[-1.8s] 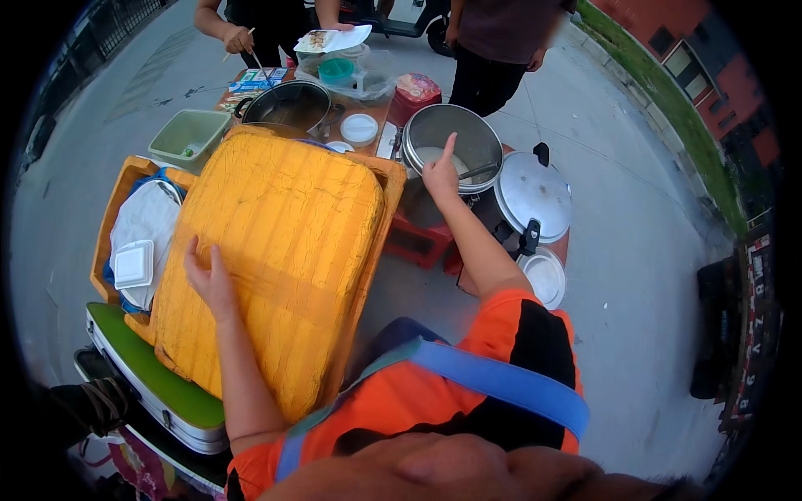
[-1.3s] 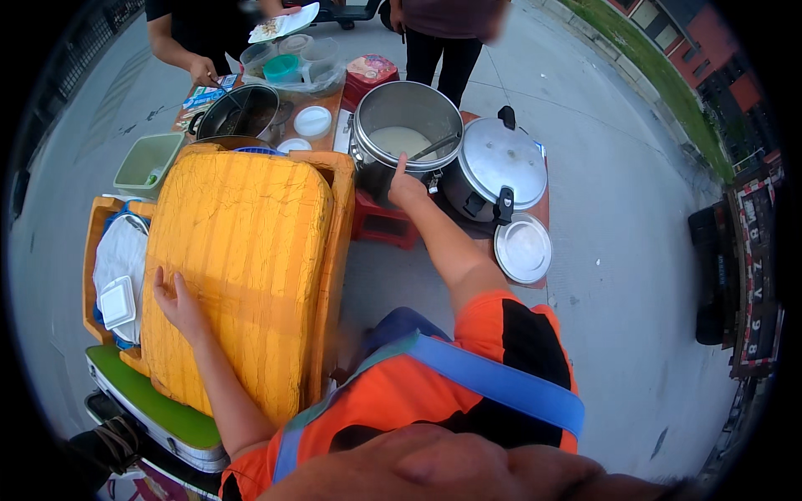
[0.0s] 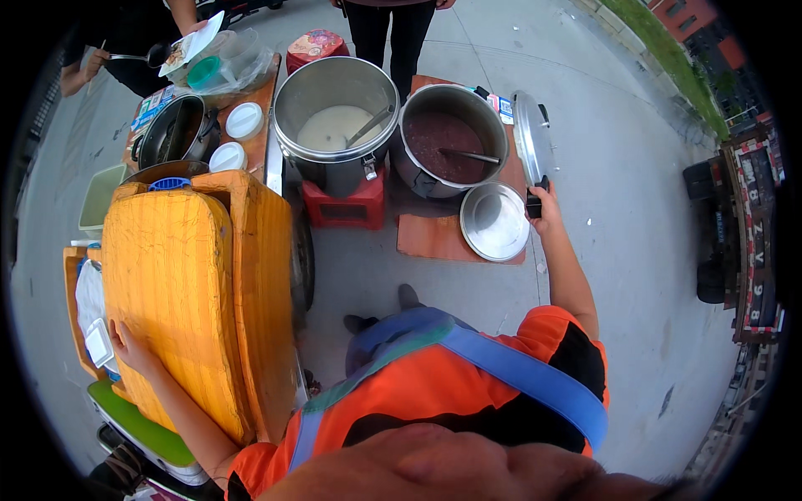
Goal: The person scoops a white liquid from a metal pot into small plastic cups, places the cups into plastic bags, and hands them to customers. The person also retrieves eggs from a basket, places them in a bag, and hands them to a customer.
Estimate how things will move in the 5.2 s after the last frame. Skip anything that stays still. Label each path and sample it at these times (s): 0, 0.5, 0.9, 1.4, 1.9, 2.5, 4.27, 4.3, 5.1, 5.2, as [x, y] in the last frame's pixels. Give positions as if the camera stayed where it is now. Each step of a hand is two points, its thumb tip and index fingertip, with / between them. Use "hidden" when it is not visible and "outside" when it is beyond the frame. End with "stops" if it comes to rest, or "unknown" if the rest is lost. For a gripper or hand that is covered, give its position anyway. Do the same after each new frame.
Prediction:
silver pressure cooker lid: [533, 140] [547, 227] [538, 195] [517, 163] [496, 156] [477, 138] [458, 131] stops
right hand: [531, 188]/[546, 178] [544, 267]/[558, 255] [535, 245]/[550, 229] [519, 222]/[536, 199] [502, 217]/[519, 190] [488, 197]/[505, 167] [457, 219]/[465, 189] [454, 222]/[459, 192] [454, 235]/[458, 206] [451, 232]/[455, 204]

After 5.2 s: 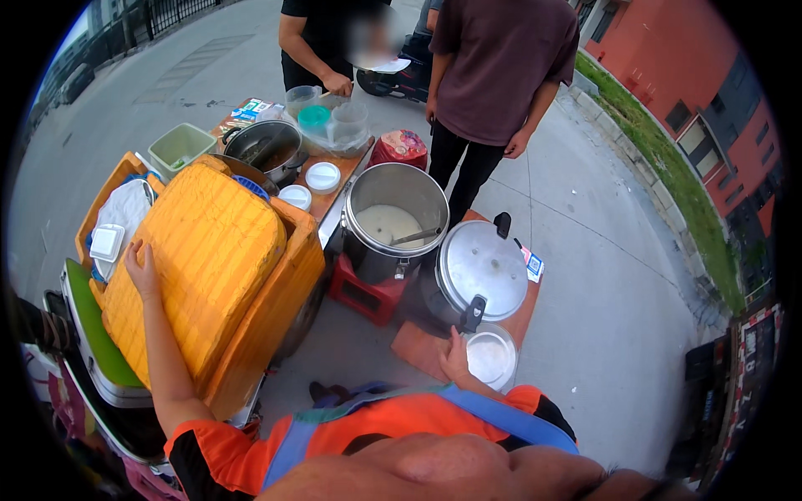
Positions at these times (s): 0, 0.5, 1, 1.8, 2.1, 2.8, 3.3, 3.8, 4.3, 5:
left hand: [146, 246]/[140, 241] [148, 242]/[120, 237] [145, 244]/[117, 238] [145, 246]/[118, 239] [148, 245]/[121, 238] [148, 245]/[121, 238] [154, 242]/[127, 235] [135, 249]/[138, 254] [137, 249]/[143, 266] [132, 296]/[131, 325]
right hand: [441, 348]/[455, 326] [438, 349]/[453, 325] [438, 352]/[452, 326] [444, 361]/[459, 338] [446, 362]/[460, 339] [409, 345]/[420, 318] [131, 230]/[145, 184] [143, 250]/[147, 203] [141, 254]/[139, 209] [141, 247]/[142, 201]

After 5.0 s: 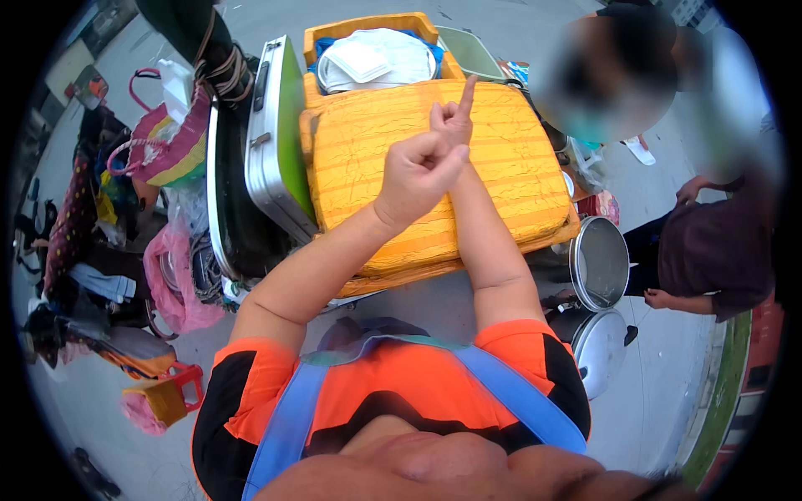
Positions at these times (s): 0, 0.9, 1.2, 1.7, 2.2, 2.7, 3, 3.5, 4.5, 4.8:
white foam clamshell box: [175, 90] [175, 96] [196, 77] [184, 75] [179, 74] [178, 65] [173, 68] [171, 80] stops
pair of eggs: hidden hidden hidden hidden hidden hidden hidden hidden [157, 135] [138, 141]
crumpled translucent egg storage bag: hidden [182, 137] [182, 137] [194, 146] [165, 146] [164, 146] [188, 152] [193, 152] [151, 143] [151, 143]
left hand: [461, 153]/[432, 173] [101, 199]/[101, 209] [133, 151]/[140, 147] [201, 153]/[211, 149] [156, 143]/[162, 141] [137, 141]/[144, 139] [198, 168]/[206, 161] [204, 166]/[210, 165] [157, 117]/[165, 129] [132, 127]/[144, 129]
right hand: [435, 106]/[480, 78] [189, 88]/[206, 56] [216, 68]/[224, 64] [208, 66]/[215, 61] [203, 65]/[209, 63] [205, 62]/[210, 59] [200, 62]/[203, 61] [202, 68]/[206, 68] [202, 68]/[207, 67] [207, 70]/[214, 68]

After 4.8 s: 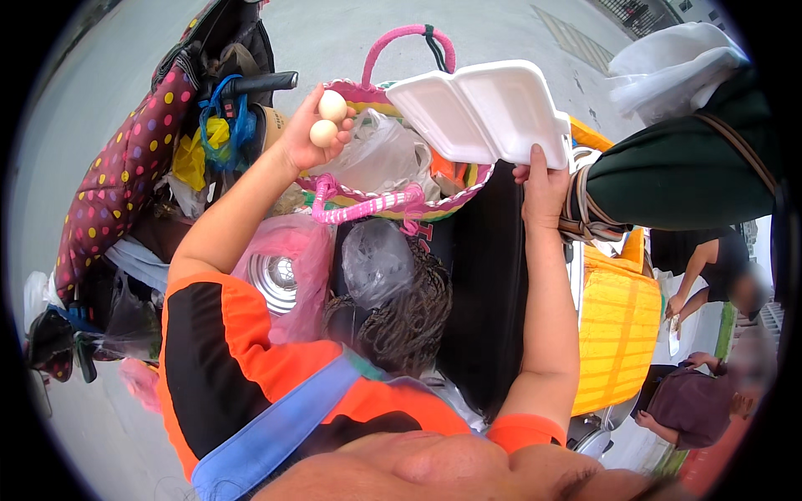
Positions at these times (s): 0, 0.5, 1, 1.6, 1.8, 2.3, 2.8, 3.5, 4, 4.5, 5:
white foam clamshell box: [479, 113] [424, 119] stops
pair of eggs: [328, 120] [292, 154] [265, 332] [364, 432] [371, 432] [368, 417] [376, 417] outside [555, 467] [603, 425] [621, 369]
small clear plastic bag: hidden hidden hidden [449, 385] [451, 386] [447, 394] [453, 396] [522, 469] [562, 475] [608, 435] [624, 380]
left hand: [320, 84]/[352, 110] [279, 116]/[312, 133] [237, 300]/[276, 312] [364, 410]/[381, 423] [376, 412]/[388, 424] [378, 396]/[387, 409] [390, 398]/[396, 411] outside/[492, 497] [582, 464]/[577, 453] [623, 416]/[614, 417] [639, 356]/[636, 356]
right hand: [535, 144]/[533, 141] [496, 148]/[522, 124] [498, 218]/[499, 212] [457, 390]/[449, 392] [462, 388]/[455, 385] [456, 410]/[448, 413] [462, 405]/[458, 407] [556, 473]/[555, 474] [592, 459]/[589, 456] [620, 433]/[619, 430] [642, 388]/[640, 389]

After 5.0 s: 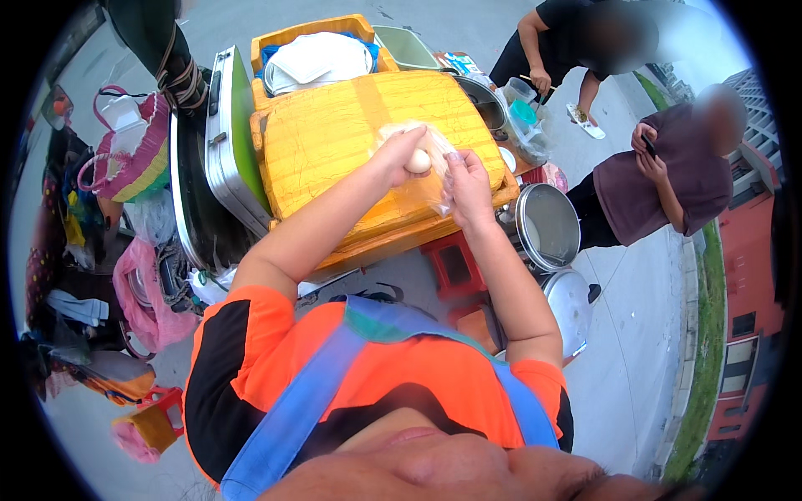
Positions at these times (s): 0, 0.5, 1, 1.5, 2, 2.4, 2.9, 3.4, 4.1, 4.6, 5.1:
pair of eggs: [417, 159] [421, 138] [428, 144] [422, 128] [472, 136] [570, 195] [616, 196] [544, 148] [592, 191] [522, 152] [510, 148]
small clear plastic bag: [420, 163] [425, 123] [424, 115] [430, 101] [500, 108] [597, 175] [621, 185] [558, 146] [598, 181] [532, 146] [524, 144]
left hand: [419, 127]/[428, 134] [433, 93]/[415, 92] [400, 79]/[409, 45] [463, 43]/[463, 45] [529, 49]/[538, 32] [567, 208]/[574, 195] [507, 214]/[513, 206] [515, 218]/[521, 209] stops
right hand: [452, 150]/[452, 155] [455, 108]/[456, 113] [480, 73]/[479, 72] [468, 47]/[476, 42] [552, 54]/[557, 43] [651, 127]/[651, 121] [638, 162]/[634, 154] [587, 136]/[585, 132] [616, 154]/[614, 152] [553, 127]/[550, 125] [545, 131]/[543, 131]

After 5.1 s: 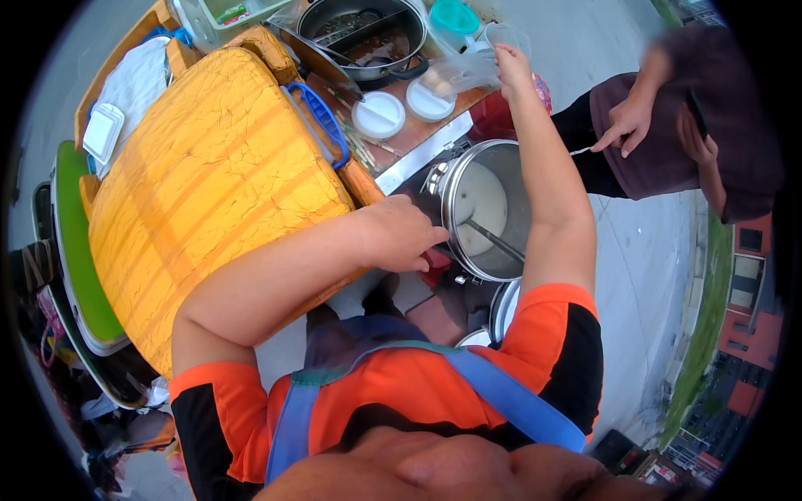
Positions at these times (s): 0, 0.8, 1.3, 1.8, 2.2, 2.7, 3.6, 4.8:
clear plastic bowl: hidden hidden hidden hidden hidden [144, 427] [142, 422] [238, 456]
left hand: [419, 267]/[437, 236] [459, 277]/[472, 259] [205, 428]/[196, 420] [164, 440]/[156, 436] [172, 446]/[165, 445] [165, 430]/[159, 426] [144, 430]/[143, 427] [214, 454]/[233, 439]
right hand: [494, 47]/[493, 45] [477, 155]/[493, 109] [294, 303]/[258, 274] [175, 432]/[170, 426] [177, 438]/[176, 435] [145, 430]/[132, 417] [145, 428]/[129, 406] [244, 451]/[225, 442]

